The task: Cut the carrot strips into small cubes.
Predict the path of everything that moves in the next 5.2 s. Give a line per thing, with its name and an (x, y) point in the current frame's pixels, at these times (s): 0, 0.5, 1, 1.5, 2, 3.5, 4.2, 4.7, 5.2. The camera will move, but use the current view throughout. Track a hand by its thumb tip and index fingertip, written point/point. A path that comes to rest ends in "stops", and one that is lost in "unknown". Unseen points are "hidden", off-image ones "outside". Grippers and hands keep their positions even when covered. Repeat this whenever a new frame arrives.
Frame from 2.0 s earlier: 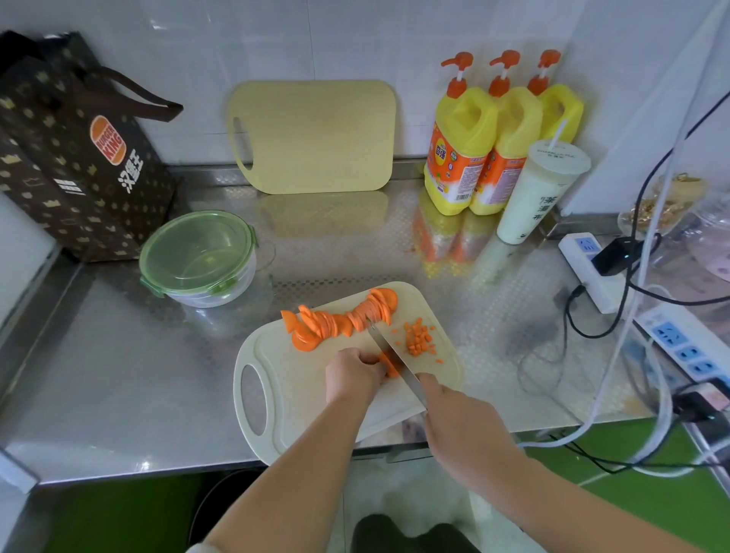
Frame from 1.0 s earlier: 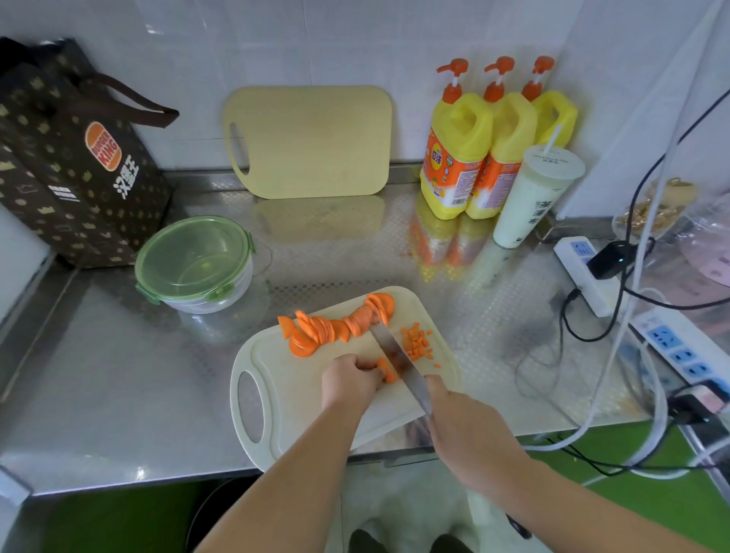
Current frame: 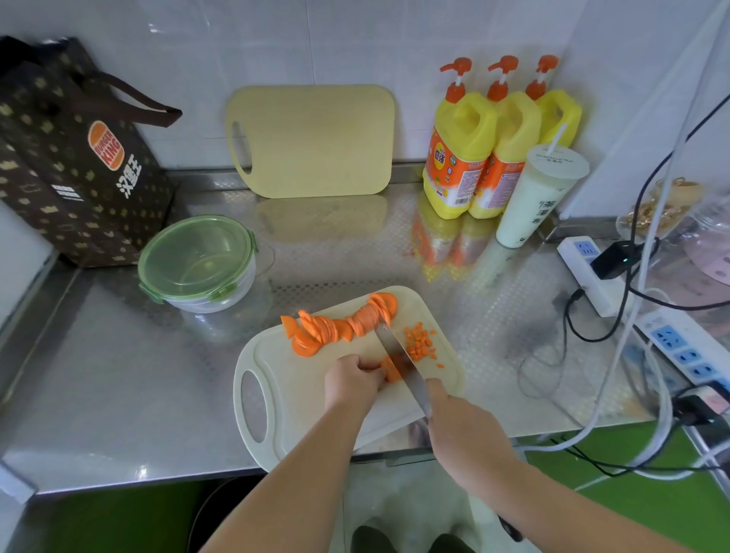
kitchen knife with black handle: (411, 375) (401, 379) (395, 378) (414, 368) (439, 356) (422, 373) (421, 371) stops
bunch of carrot strips: (391, 369) (393, 367) (394, 365) (392, 367) (396, 365) (374, 374) (377, 372) stops
left hand: (380, 368)/(382, 367) (382, 369)/(381, 367) (380, 368)/(379, 366) (377, 370)/(380, 366) (369, 352)/(387, 333) (377, 381)/(367, 350) (383, 371)/(373, 352) (385, 366)/(369, 364) (388, 372)/(377, 355)
right hand: (430, 402)/(423, 383) (430, 412)/(415, 391) (432, 420)/(412, 398) (434, 399)/(425, 381) (462, 391)/(453, 364) (440, 394)/(433, 370) (440, 393)/(431, 371) (438, 391)/(431, 369) (431, 392)/(427, 373)

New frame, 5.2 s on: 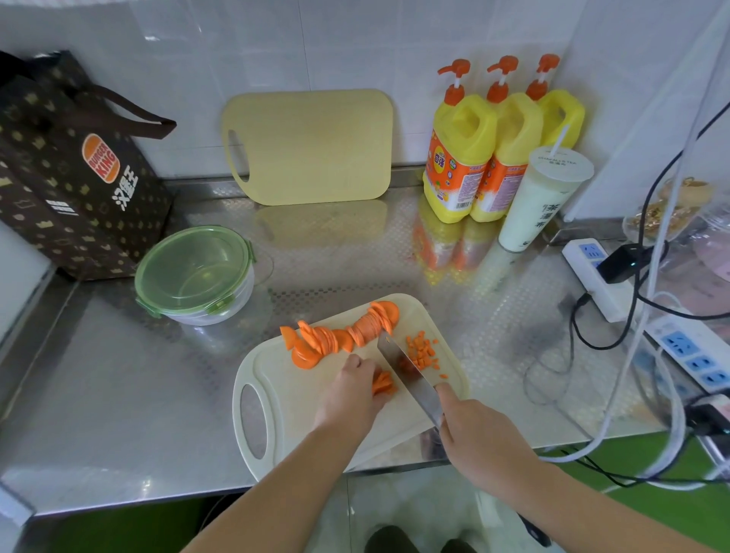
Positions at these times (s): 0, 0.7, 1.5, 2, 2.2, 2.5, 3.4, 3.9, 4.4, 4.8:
kitchen knife with black handle: (417, 385) (418, 385) (416, 383) (413, 383) (421, 379) (421, 379) (401, 385) (423, 382) (408, 389) (401, 388)
right hand: (434, 407)/(430, 387) (433, 407)/(431, 379) (436, 406)/(428, 389) (430, 410)/(426, 393) (442, 404)/(434, 384) (442, 407)/(432, 385) (422, 422)/(418, 405) (442, 408)/(437, 391) (432, 425)/(426, 412) (436, 431)/(422, 411)

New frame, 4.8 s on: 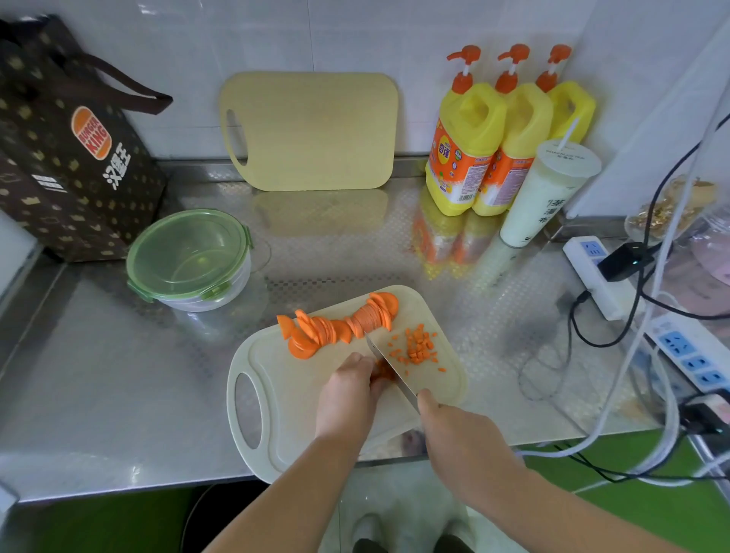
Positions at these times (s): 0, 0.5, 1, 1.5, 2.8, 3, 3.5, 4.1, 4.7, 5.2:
kitchen knife with black handle: (400, 381) (420, 379) (405, 384) (399, 385) (400, 388) (406, 383) (399, 392) (402, 389) (396, 393) (392, 390)
left hand: (385, 372)/(378, 372) (387, 373)/(381, 367) (383, 375)/(379, 369) (378, 373)/(376, 375) (374, 373)/(375, 376) (375, 375)/(380, 374) (369, 375)/(373, 375) stops
right hand: (435, 425)/(421, 405) (443, 405)/(435, 388) (434, 417)/(424, 403) (434, 423)/(418, 408) (427, 423)/(419, 416) (431, 411)/(427, 407) (431, 427)/(418, 411) (429, 418)/(422, 412) (430, 422)/(418, 408) (430, 424)/(412, 407)

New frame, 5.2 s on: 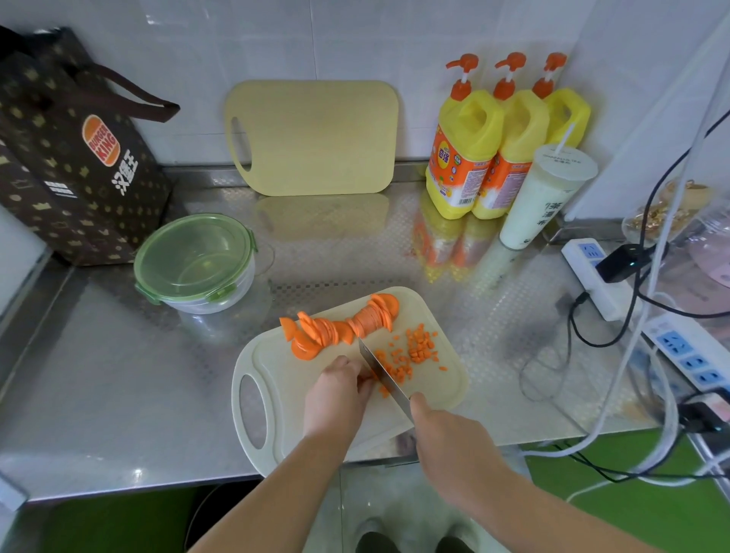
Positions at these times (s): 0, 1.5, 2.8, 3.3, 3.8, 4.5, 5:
kitchen knife with black handle: (394, 389) (449, 358) (452, 380) (446, 377) (413, 326) (400, 313) (399, 313)
left hand: (370, 371)/(368, 370) (407, 432)/(412, 359) (394, 355)/(424, 343) (391, 352)/(423, 337) (291, 340)/(301, 327) (297, 365)/(305, 341) (294, 351)/(306, 335)
right hand: (431, 421)/(414, 405) (466, 375)/(475, 382) (532, 419)/(492, 393) (533, 427)/(491, 397) (451, 346)/(427, 329) (435, 335)/(414, 323) (434, 337)/(414, 325)

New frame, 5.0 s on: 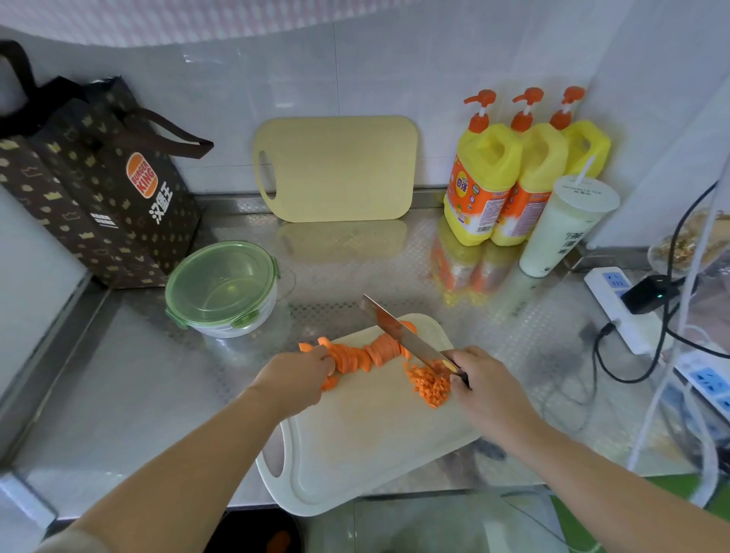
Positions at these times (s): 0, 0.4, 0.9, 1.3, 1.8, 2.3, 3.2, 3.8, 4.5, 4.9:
kitchen knife with black handle: (417, 343) (417, 346) (416, 349) (413, 349) (412, 340) (410, 344) (406, 406) (382, 430) stops
small stack of carrot slices: (328, 381) (350, 420) (355, 416) (353, 411) (350, 413) (350, 413) (353, 422) (354, 414) (356, 412) (361, 410)
single carrot slice: (306, 347) (306, 347) (306, 347) (306, 347) (308, 353) (331, 398) hidden hidden hidden hidden
left hand: (313, 377)/(325, 361) (335, 417)/(351, 400) (364, 419)/(350, 390) (361, 413)/(353, 387) (304, 353)/(312, 340) (334, 399)/(343, 401) (344, 425)/(360, 405) (356, 423)/(361, 411) (345, 416)/(346, 415) (351, 415)/(356, 413)
right hand: (453, 368)/(432, 356) (455, 374)/(433, 363) (455, 379)/(433, 366) (452, 380)/(433, 370) (448, 370)/(426, 358) (449, 375)/(428, 365) (444, 423)/(430, 418) (405, 461)/(386, 433) stops

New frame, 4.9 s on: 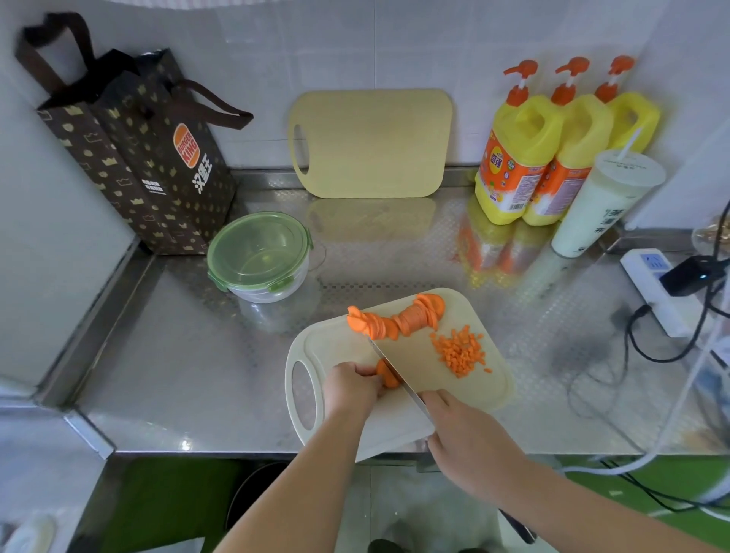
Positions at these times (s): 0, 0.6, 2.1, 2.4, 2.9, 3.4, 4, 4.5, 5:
kitchen knife with black handle: (409, 390) (451, 376) (441, 372) (447, 372) (442, 375) (434, 373) (446, 373) (435, 374) (436, 376)
small stack of carrot slices: (388, 375) (427, 364) (423, 366) (427, 366) (424, 366) (423, 364) (423, 366) (424, 360) (426, 359)
left hand: (379, 378)/(384, 376) (419, 364)/(421, 368) stops
right hand: (428, 421)/(413, 396) (473, 410)/(460, 391) (464, 417)/(454, 395) (467, 416)/(458, 396) (461, 415)/(454, 397) (463, 418)/(452, 399) (463, 410)/(459, 393) (460, 415)/(454, 398) (472, 422)/(456, 403)

